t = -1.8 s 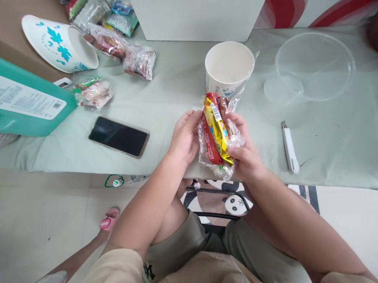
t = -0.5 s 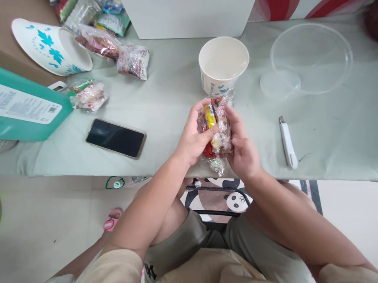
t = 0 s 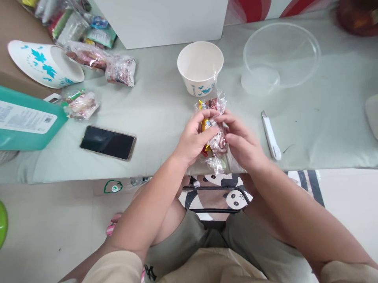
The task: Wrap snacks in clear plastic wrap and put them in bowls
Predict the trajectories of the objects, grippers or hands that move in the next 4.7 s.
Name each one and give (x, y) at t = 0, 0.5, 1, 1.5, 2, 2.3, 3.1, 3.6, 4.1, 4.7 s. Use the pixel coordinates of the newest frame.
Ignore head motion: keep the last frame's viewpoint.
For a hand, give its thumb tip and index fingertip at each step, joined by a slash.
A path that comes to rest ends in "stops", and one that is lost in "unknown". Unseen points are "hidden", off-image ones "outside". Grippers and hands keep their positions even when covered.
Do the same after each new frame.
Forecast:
bunch of red and yellow snack bars: (211, 127) (223, 121) (225, 121) (230, 124) (236, 123) (231, 126) (242, 123) (254, 94) (272, 53) (272, 53)
clear plastic wrap: (216, 140) (237, 131) (231, 136) (228, 120) (199, 121) (196, 130) (164, 118) (172, 130) (170, 130) (193, 131)
right hand: (221, 136)/(217, 120) (240, 113)/(233, 103) (244, 107)/(248, 101) (248, 113)/(235, 108) (251, 114)/(221, 108) (241, 116)/(219, 118) (250, 113)/(235, 112) unknown

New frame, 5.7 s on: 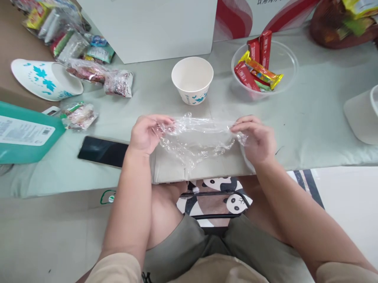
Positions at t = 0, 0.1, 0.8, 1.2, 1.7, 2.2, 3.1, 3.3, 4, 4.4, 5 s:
clear plastic wrap: (198, 138) (198, 140) (200, 132) (198, 131) (201, 135) (201, 129) (196, 125) (195, 123) (197, 137) (215, 130) (209, 133)
left hand: (160, 110)/(167, 123) (162, 108)/(169, 123) (171, 116)/(167, 111) (171, 118)/(166, 115) (166, 113)/(166, 120) (170, 122)/(165, 118) (172, 117)/(157, 107) (171, 115)/(158, 107) (164, 109)/(167, 114) (206, 142)/(206, 146) (200, 116)/(207, 120)
right hand: (251, 122)/(233, 134) (254, 116)/(233, 135) (234, 121)/(241, 121) (227, 126)/(235, 126) (244, 116)/(237, 129) (228, 127)/(233, 124) (224, 128)/(232, 125) (224, 127)/(226, 123) (224, 138)/(222, 133) (233, 121)/(240, 114) (221, 143)/(220, 146)

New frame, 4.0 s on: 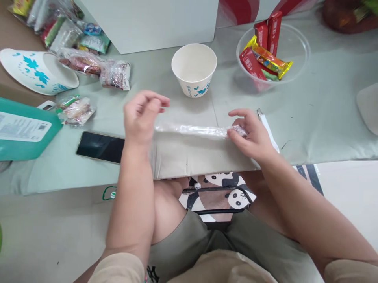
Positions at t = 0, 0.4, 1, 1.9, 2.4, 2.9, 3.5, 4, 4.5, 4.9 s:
clear plastic wrap: (200, 130) (219, 123) (213, 126) (214, 130) (193, 56) hidden hidden hidden hidden hidden
bunch of red-brown snack packets: (116, 75) (116, 75) (116, 75) (116, 75) (116, 75) (116, 75) (125, 86) (189, 137) (216, 126) (213, 114)
clear plastic wrap: (116, 73) (116, 73) (116, 73) (116, 73) (116, 73) (116, 73) (125, 84) (193, 142) (220, 125) (217, 114)
white utility knife: (268, 131) (268, 131) (268, 131) (268, 131) (268, 131) (268, 131) (268, 131) (268, 131) (264, 126) (260, 121)
left hand: (165, 100)/(168, 105) (210, 136)/(210, 141) (203, 108)/(210, 113) (209, 134)/(212, 138) (175, 114)/(178, 117) (157, 110)/(160, 116) (93, 102)/(99, 113) (179, 123)/(182, 117) (222, 123)/(215, 117) (212, 109)/(206, 106)
right hand: (228, 132)/(226, 127) (239, 113)/(246, 106) (226, 137)/(225, 139) (216, 126)/(224, 120) (193, 60)/(194, 52) (174, 62)/(177, 63) (127, 102)/(117, 77) (195, 153)/(191, 125) (232, 140)/(236, 119) (255, 127)/(256, 126)

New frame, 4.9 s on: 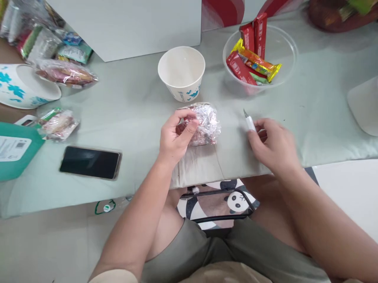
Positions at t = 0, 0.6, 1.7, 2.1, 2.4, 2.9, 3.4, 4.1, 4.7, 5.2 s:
bunch of red-brown snack packets: (201, 125) (202, 123) (175, 117) (196, 133) (204, 135) (207, 138) (202, 136) (183, 130) (203, 147) (199, 134)
clear plastic wrap: (206, 124) (207, 121) (178, 113) (199, 131) (207, 132) (209, 135) (206, 136) (189, 149) (209, 147) (198, 122)
white utility knife: (252, 127) (221, 156) (217, 140) (243, 122) (254, 126) stops
left hand: (199, 121)/(194, 116) (207, 130)/(199, 110) (160, 112)/(164, 106) (187, 123)/(183, 120) (198, 127)/(192, 124) (200, 122)/(194, 123) (193, 116)/(191, 123) (165, 110)/(169, 120) (201, 122)/(201, 132) (201, 121)/(194, 121)
right hand: (247, 133)/(249, 132) (214, 146)/(212, 149) (216, 148)/(210, 142) (243, 125)/(240, 115) (212, 146)/(211, 135) (224, 144)/(219, 146) (218, 151)/(212, 152) (199, 193)/(207, 190) (225, 122)/(227, 134) (214, 143)/(218, 131)

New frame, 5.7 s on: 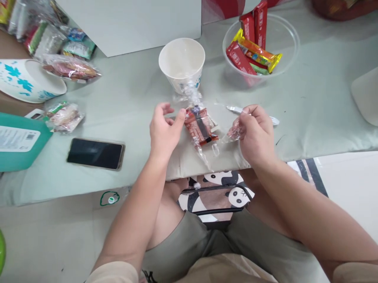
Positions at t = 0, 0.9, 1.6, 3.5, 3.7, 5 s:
bunch of red-brown snack packets: (200, 127) (196, 134) (193, 131) (264, 49) stops
clear plastic wrap: (204, 128) (202, 139) (188, 125) (200, 132) (206, 135) (234, 161)
left hand: (186, 107)/(173, 111) (154, 126)/(150, 130) (166, 113)/(169, 121) (169, 103)/(170, 116) (183, 109)/(185, 121) (185, 166)/(187, 145)
right hand: (238, 112)/(241, 118) (256, 123)/(257, 112) (186, 144)/(194, 117) unknown

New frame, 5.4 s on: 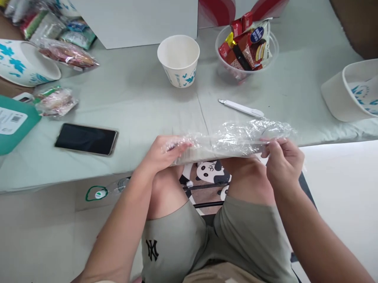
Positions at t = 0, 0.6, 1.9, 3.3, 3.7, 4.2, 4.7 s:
clear plastic wrap: (230, 141) (218, 145) (218, 173) (203, 155) (203, 154) (207, 161) (214, 164)
left hand: (191, 142)/(192, 150) (175, 146)/(176, 153) (204, 161)/(202, 166) (192, 168)/(197, 170) (194, 171)/(199, 171) (193, 173)/(199, 176) (194, 174)/(194, 182)
right hand: (268, 143)/(265, 151) (264, 138)/(260, 148) (242, 192)/(232, 167) (228, 179)/(231, 178) (212, 183)/(219, 189) (229, 185)/(234, 193) (222, 178)/(222, 187)

